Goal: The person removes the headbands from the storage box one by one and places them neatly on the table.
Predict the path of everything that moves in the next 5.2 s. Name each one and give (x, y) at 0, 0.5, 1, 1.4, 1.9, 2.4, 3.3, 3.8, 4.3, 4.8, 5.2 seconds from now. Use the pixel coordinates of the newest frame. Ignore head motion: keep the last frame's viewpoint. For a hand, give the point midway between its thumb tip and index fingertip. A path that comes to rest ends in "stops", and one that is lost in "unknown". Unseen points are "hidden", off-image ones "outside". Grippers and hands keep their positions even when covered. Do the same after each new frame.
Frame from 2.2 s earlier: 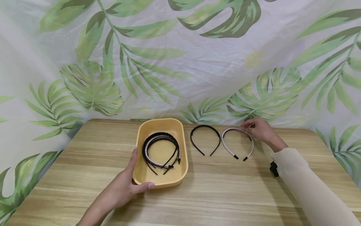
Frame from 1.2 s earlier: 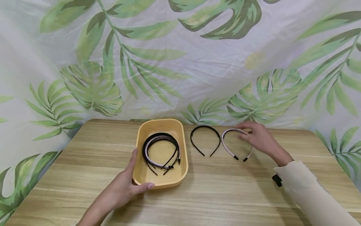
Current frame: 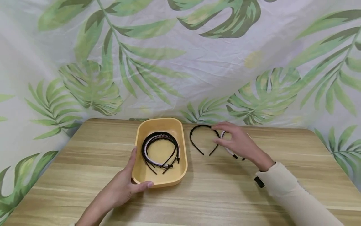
right hand: (205, 133) (195, 132) (184, 133) (175, 134) (169, 134) (163, 133) (157, 133) stops

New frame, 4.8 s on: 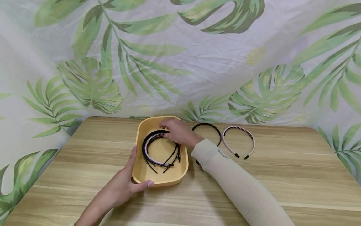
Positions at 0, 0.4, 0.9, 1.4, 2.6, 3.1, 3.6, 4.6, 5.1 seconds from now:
black toothed headband: (161, 148) (161, 148) (161, 148) (161, 147) (161, 146) (161, 145) (161, 144) (166, 139) (176, 135)
right hand: (155, 130) (156, 131) (157, 130) (157, 130) (155, 129) (156, 128) (156, 126) (162, 120) (173, 117)

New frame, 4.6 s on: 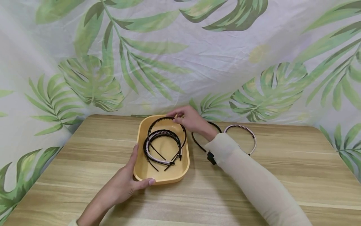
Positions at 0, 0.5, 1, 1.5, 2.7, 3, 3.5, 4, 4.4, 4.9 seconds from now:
black toothed headband: (167, 137) (177, 134) (198, 133) (222, 135) (257, 136) (261, 137) (268, 139) (272, 140) (274, 141) (275, 143)
right hand: (164, 118) (174, 115) (193, 115) (216, 117) (249, 119) (252, 121) (258, 123) (263, 123) (264, 123) (266, 126)

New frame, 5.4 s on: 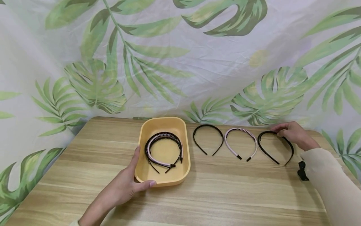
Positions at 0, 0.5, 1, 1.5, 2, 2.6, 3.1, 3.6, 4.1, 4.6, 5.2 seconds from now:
right hand: (267, 132) (268, 132) (268, 133) (268, 133) (266, 129) (251, 128) (225, 127) (205, 127) (183, 130) (168, 132) (157, 133)

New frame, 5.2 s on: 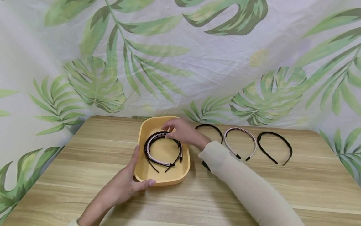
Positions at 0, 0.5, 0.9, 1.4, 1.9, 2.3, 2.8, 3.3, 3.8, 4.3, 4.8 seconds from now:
black toothed headband: (162, 149) (162, 149) (162, 149) (162, 149) (162, 149) (163, 149) (163, 149) (163, 149) (163, 146) (165, 143) (171, 140)
right hand: (157, 133) (154, 131) (154, 132) (154, 132) (156, 132) (158, 130) (158, 130) (156, 130) (156, 129) (160, 126) (170, 122)

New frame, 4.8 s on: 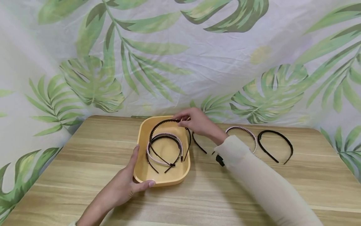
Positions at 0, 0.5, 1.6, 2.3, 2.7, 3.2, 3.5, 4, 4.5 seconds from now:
black toothed headband: (170, 140) (187, 140) (214, 163) (211, 171) (210, 174) (210, 175) stops
right hand: (169, 122) (187, 122) (215, 145) (212, 156) (210, 159) stops

